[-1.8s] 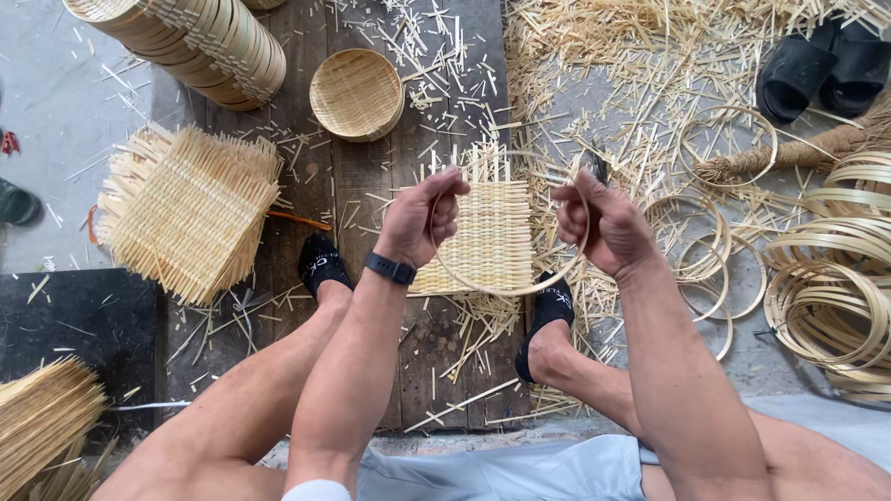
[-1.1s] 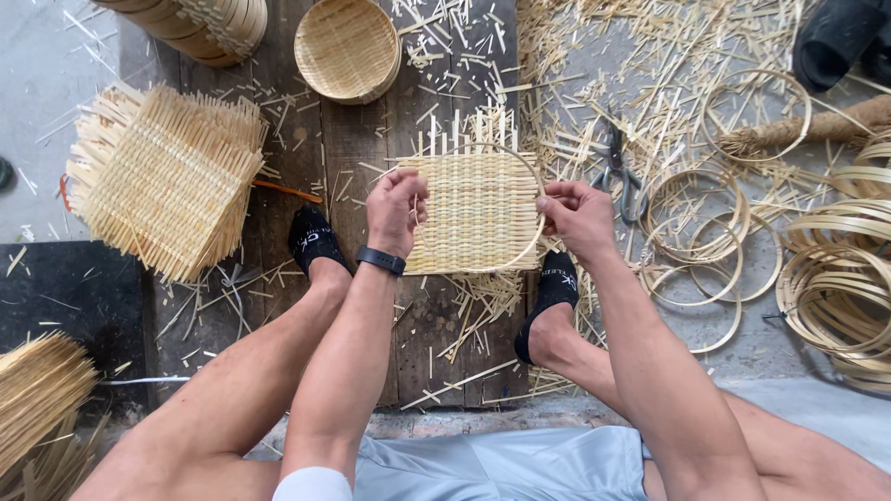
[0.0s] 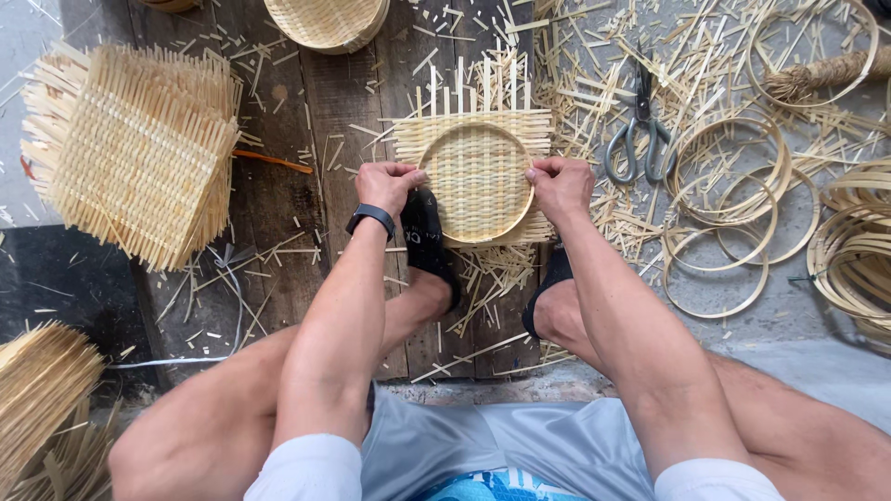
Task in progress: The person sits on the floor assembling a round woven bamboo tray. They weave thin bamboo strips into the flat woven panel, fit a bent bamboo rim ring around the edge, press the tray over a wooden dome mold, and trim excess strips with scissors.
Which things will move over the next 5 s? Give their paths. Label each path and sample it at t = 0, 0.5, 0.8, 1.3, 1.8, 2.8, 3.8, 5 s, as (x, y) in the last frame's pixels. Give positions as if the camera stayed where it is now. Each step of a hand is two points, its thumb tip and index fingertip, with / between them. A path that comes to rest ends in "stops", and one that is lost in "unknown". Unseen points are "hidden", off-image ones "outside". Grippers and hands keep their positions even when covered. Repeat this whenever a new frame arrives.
woven bamboo panel: (475, 181) (475, 181) (481, 176) (476, 173) (481, 183) (484, 163) (478, 170) (488, 177)
round dark wooden mold: hidden hidden hidden hidden hidden (478, 170) (476, 180) (485, 191)
large metal scissors: (642, 125) (642, 125) (642, 125) (642, 125) (642, 125) (631, 150) (579, 182) (559, 167)
left hand: (426, 169)/(416, 163) (426, 175)/(417, 168) (481, 130)/(483, 117) (475, 125)/(475, 125) (471, 129)/(454, 116) (509, 186)/(477, 126) (508, 208)/(483, 143) (492, 232)/(517, 176)
right hand: (527, 168)/(533, 160) (523, 173)/(529, 164) (448, 248)/(447, 187) (479, 128)/(478, 124) (557, 81)/(539, 87) (617, 184)/(631, 175) (564, 209)/(602, 189) (568, 189)/(596, 165)

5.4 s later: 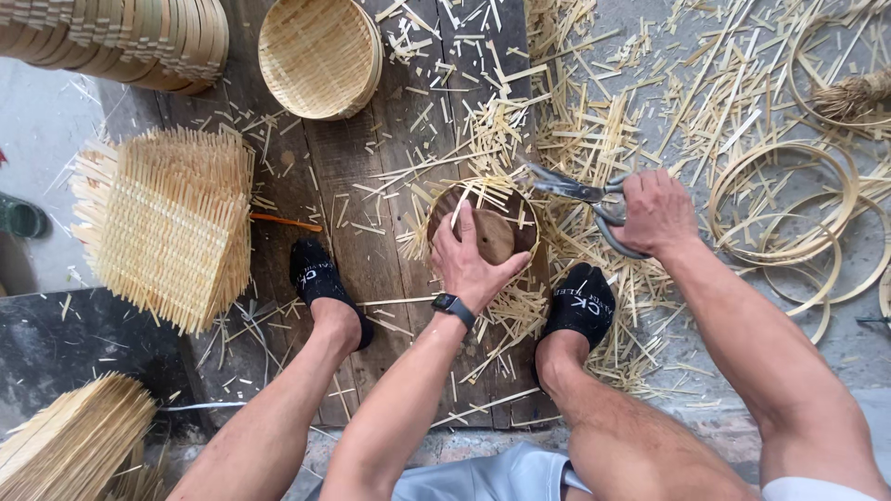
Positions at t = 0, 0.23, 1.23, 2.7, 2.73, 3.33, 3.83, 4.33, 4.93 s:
thin bamboo rim ring: (482, 232) (492, 231) (489, 231) (488, 234) (489, 234) (491, 233) (502, 241) (496, 247) (496, 248)
round dark wooden mold: (486, 234) (495, 234) (490, 233) (493, 234) (494, 234) (491, 233) (502, 249) stops
large metal scissors: (588, 193) (562, 201) (572, 201) (574, 200) (571, 197) (573, 190) (659, 159) stops
left hand: (521, 260)/(474, 198) (520, 267)/(493, 198) (520, 259)/(489, 196) (517, 271)/(520, 203) (522, 270)/(520, 202) (490, 279)/(539, 238) (484, 185)/(470, 179) (494, 186)/(480, 182) (496, 185)/(487, 177)
right hand: (602, 211)/(633, 199) (597, 218)/(613, 205) (592, 200)/(614, 190) (592, 213)/(618, 195) (588, 216)/(619, 193) (600, 197)/(614, 197) (566, 226)/(575, 215) (537, 224)/(544, 219) (535, 212)/(540, 212)

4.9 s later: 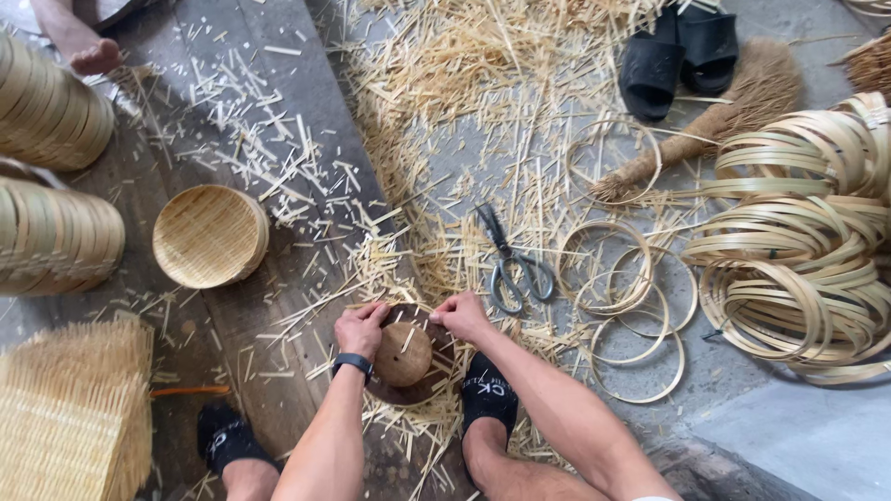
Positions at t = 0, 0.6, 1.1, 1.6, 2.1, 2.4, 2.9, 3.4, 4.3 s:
thin bamboo rim ring: (402, 354) (406, 346) (403, 345) (384, 321) (338, 336) (332, 325) (194, 213) (202, 218) (200, 225)
woven bamboo panel: hidden hidden hidden (384, 321) (338, 336) (332, 325) (194, 213) (202, 218) (200, 225)
round dark wooden mold: (402, 354) (404, 344) (402, 343) (401, 324) (489, 309) (481, 324) (495, 335) (482, 332) (382, 318)
woven bamboo panel: (63, 424) (63, 424) (63, 424) (63, 424) (63, 424) (63, 424) (63, 424) (63, 424) (53, 387)
left hand: (388, 299)/(381, 295) (366, 346)/(359, 346) (390, 372)/(392, 367) (385, 353)/(373, 326) (315, 332)/(295, 329) (392, 320)/(378, 302) (228, 257)/(235, 241) (239, 259)/(242, 242) (137, 399)/(132, 397)
right hand: (428, 314)/(432, 312) (449, 333)/(453, 333) (447, 352)/(449, 360) (409, 350)/(430, 300) (531, 309)/(495, 291) (516, 321)/(492, 309) (533, 331)/(510, 324) (523, 320)/(498, 318) (431, 339)/(428, 347)

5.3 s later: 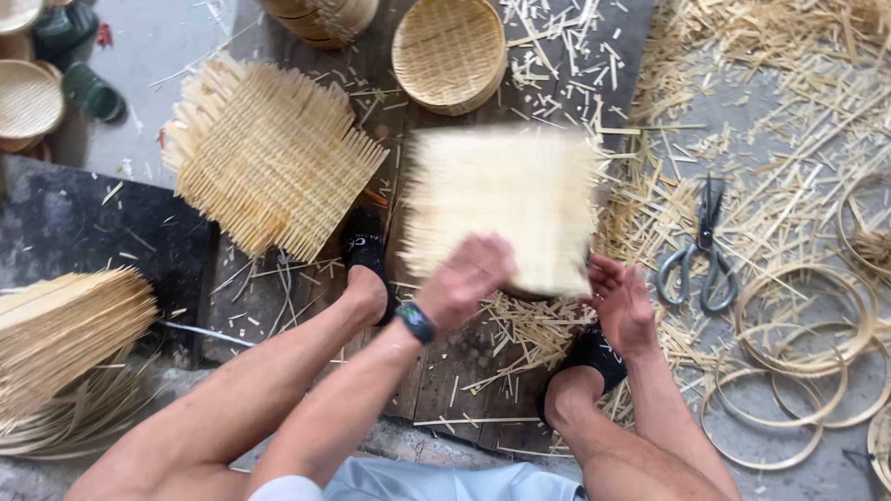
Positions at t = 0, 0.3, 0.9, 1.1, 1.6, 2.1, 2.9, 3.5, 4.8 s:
woven bamboo panel: (498, 209) (544, 256) (545, 268) stops
thin bamboo rim ring: (803, 319) (803, 319) (803, 319) (805, 342) (816, 346) (647, 280) (566, 291) (546, 257) (541, 254)
left hand: (481, 263)/(519, 258) (512, 287)/(513, 250) (467, 257)/(444, 229) (424, 237)/(398, 212) (459, 232)/(449, 213) (553, 196)/(571, 214) (497, 211)/(497, 240) (494, 221)/(491, 211) (491, 239)/(485, 231)
right hand: (632, 273)/(597, 264) (582, 272)/(589, 261) (664, 293)/(687, 291) (793, 377)/(821, 385) (732, 359)/(731, 365) (823, 310)/(831, 262) (664, 241)/(670, 292) (610, 259)/(616, 254) (594, 252)/(602, 245)

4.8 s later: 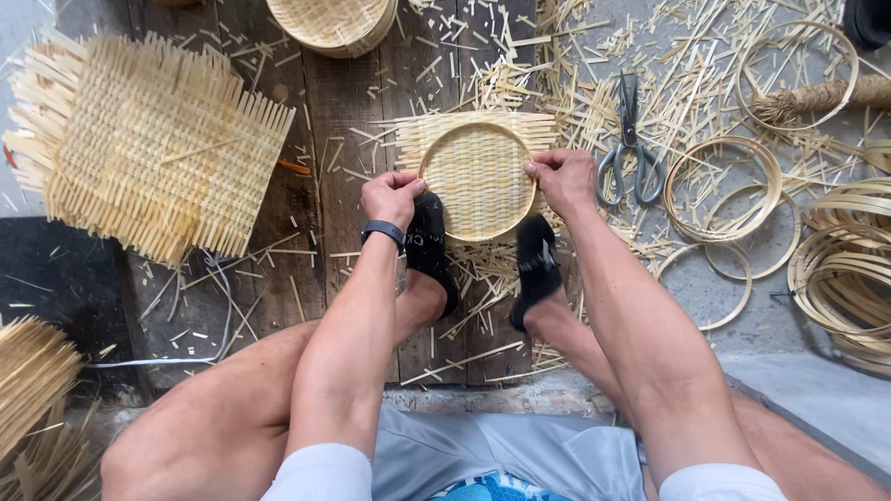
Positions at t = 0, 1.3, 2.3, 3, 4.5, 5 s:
round dark wooden mold: hidden hidden (474, 185) (489, 196) (483, 197) (490, 203)
large metal scissors: (628, 143) (628, 143) (619, 146) (560, 193) (554, 180) (538, 177)
woven bamboo panel: (475, 177) (477, 180) (486, 184) (498, 186) (491, 189) (496, 194)
thin bamboo rim ring: (476, 181) (477, 184) (483, 185) (496, 189) (489, 190) (496, 195)
left hand: (424, 179)/(416, 172) (475, 127)/(475, 130) (493, 226)/(460, 176) (517, 226)/(490, 157) (497, 228)/(489, 158) (483, 240)/(513, 174)
right hand: (526, 167)/(532, 158) (489, 126)/(493, 155) (599, 190)/(634, 165) (562, 215)/(592, 197) (571, 188)/(585, 178) (571, 190)/(585, 179)

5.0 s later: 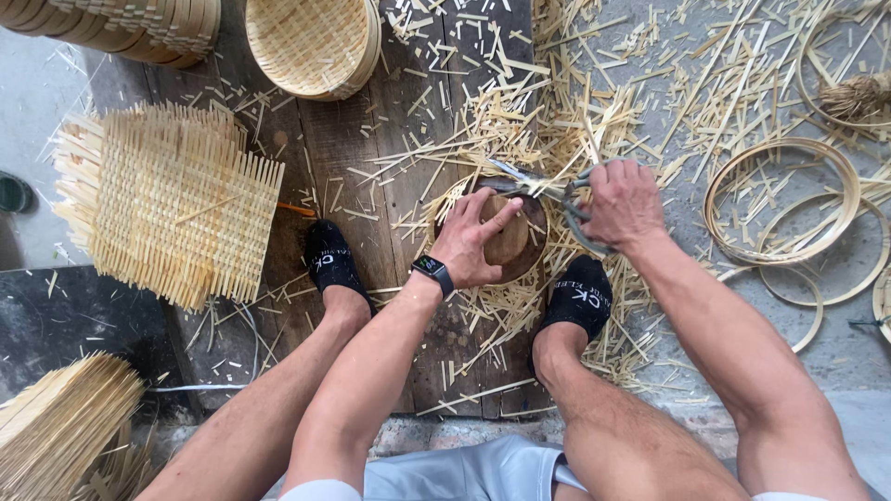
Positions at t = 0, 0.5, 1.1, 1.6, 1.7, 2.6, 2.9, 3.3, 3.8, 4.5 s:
round dark wooden mold: (497, 230) (494, 226) (486, 223) (488, 226) (488, 226) (490, 226) (486, 229) (487, 227) (490, 229) (504, 249)
large metal scissors: (557, 192) (559, 185) (573, 190) (555, 192) (556, 192) (562, 199) (571, 196) (571, 194) (631, 154) (646, 160)
thin bamboo rim ring: (494, 228) (491, 223) (485, 222) (487, 224) (488, 225) (488, 224) (485, 227) (486, 225) (490, 228) (506, 242)
left hand: (494, 267)/(520, 198) (509, 258)/(502, 187) (493, 269)/(506, 196) (524, 256)/(485, 187) (521, 256)/(483, 186) (514, 261)/(497, 190) (513, 263)/(493, 189) (501, 269)/(510, 202) (515, 271)/(506, 199) (498, 184)/(486, 181)
right hand: (597, 203)/(612, 191) (596, 198)/(609, 187) (597, 194)/(615, 185) (572, 214)/(608, 183) (569, 216)/(601, 190) (582, 221)/(608, 196) (595, 204)/(613, 193) (593, 206)/(615, 188) (620, 183)/(639, 183) (544, 218)/(549, 216)

